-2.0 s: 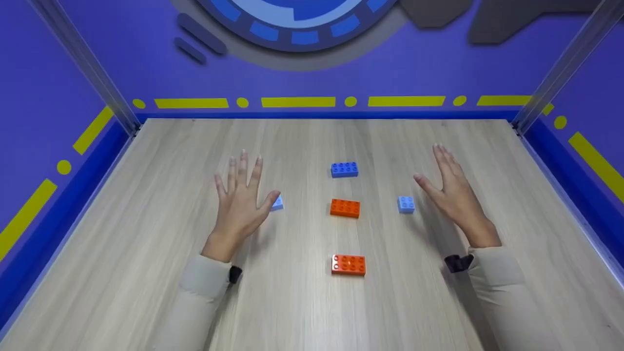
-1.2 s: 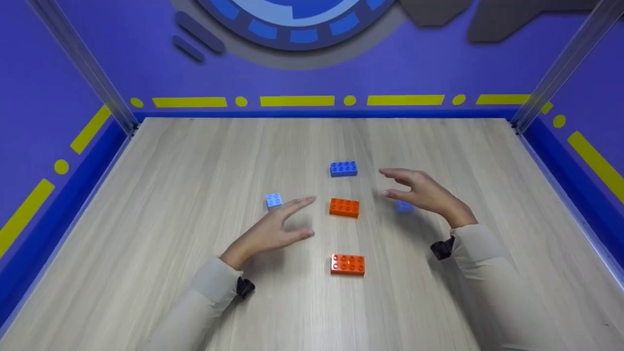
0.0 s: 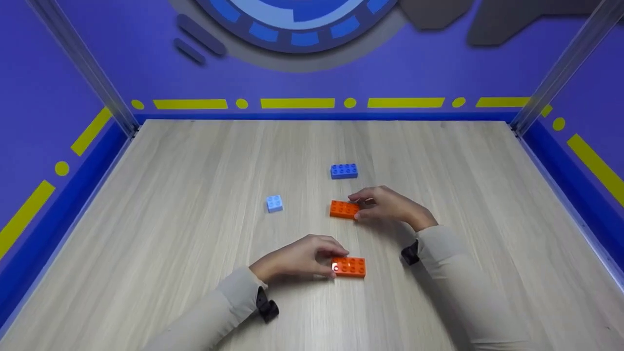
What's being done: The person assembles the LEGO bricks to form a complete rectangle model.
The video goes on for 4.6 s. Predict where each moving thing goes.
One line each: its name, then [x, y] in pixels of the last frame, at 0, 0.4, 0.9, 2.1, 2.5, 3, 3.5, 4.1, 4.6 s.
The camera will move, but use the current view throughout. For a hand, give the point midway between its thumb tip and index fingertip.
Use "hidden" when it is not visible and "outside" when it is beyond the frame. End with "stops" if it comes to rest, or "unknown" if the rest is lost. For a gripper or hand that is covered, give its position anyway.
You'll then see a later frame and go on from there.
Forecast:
orange 2x4 LEGO brick: [349, 267] [349, 268] [347, 267] [341, 259] [336, 254] [333, 247] [330, 241] [328, 236] [328, 232]
orange 2x4 LEGO brick: [344, 210] [344, 209] [344, 210] [347, 213] [348, 214] [351, 216] [354, 219] stops
left hand: [345, 269] [345, 270] [344, 271] [338, 261] [334, 256] [330, 250] [327, 244] [326, 240] [325, 235]
right hand: [355, 212] [350, 214] [350, 215] [352, 219] [353, 220] [357, 222] [360, 224] [362, 227] [362, 229]

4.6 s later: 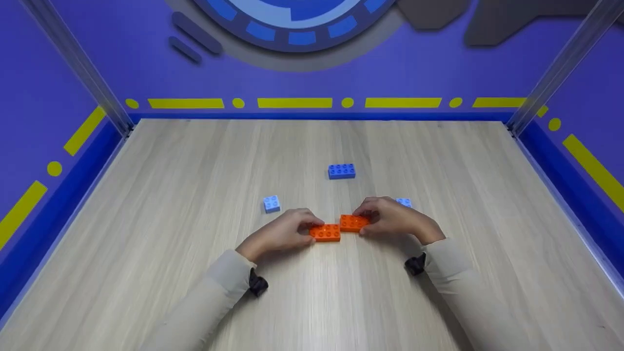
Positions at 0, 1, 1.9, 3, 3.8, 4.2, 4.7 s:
right hand: [360, 230] [361, 233] [361, 233] [361, 234] [360, 212] [356, 189] [353, 178]

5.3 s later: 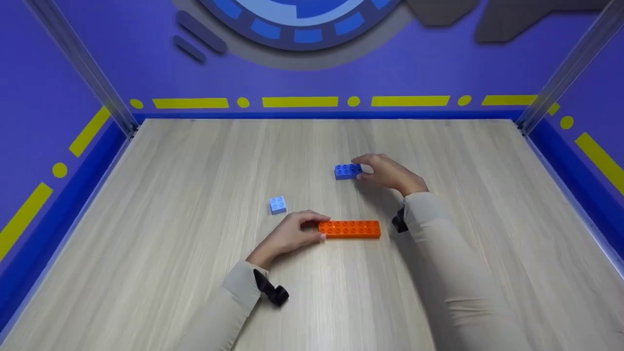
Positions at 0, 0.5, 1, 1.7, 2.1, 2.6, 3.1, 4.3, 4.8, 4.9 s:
blue 2x4 LEGO brick: [348, 172] [348, 171] [349, 173] [349, 177] [350, 180] [353, 183] [353, 189] [350, 199] [350, 206] [350, 207]
right hand: [358, 175] [358, 176] [355, 178] [356, 182] [357, 185] [359, 188] [361, 193] [359, 205] [359, 212] [359, 212]

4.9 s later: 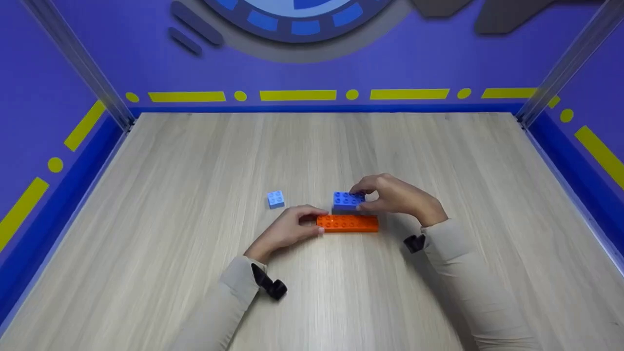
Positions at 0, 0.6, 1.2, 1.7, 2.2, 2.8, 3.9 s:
blue 2x4 LEGO brick: [348, 201] [347, 209] [348, 214] [347, 217] stops
right hand: [357, 206] [355, 214] [357, 219] [357, 221] stops

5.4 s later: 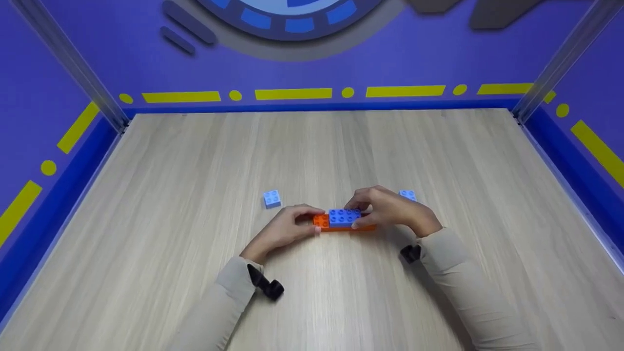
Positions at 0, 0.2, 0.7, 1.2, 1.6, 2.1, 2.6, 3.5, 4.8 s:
light blue 2x2 LEGO brick: [272, 199] [272, 199] [272, 199] [272, 199] [272, 199] [272, 199] [272, 199] [273, 199] [284, 202]
left hand: [327, 224] [326, 224] [327, 224] [327, 222] [326, 218] [311, 203] [291, 196] [279, 202] [289, 205]

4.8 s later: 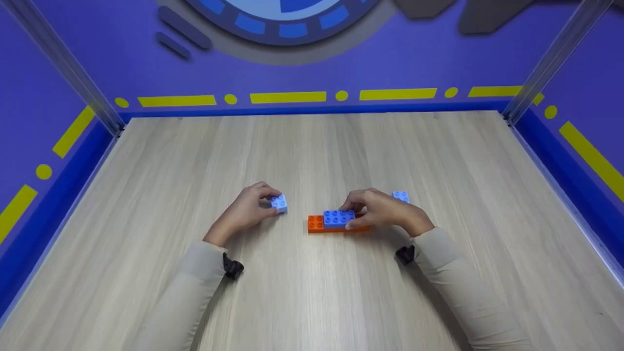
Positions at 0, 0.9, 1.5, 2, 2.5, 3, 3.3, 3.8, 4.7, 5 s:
light blue 2x2 LEGO brick: [279, 204] [295, 206] [304, 209] [310, 212] [313, 216] stops
left hand: [284, 207] [300, 209] [309, 212] [314, 215] [318, 218] stops

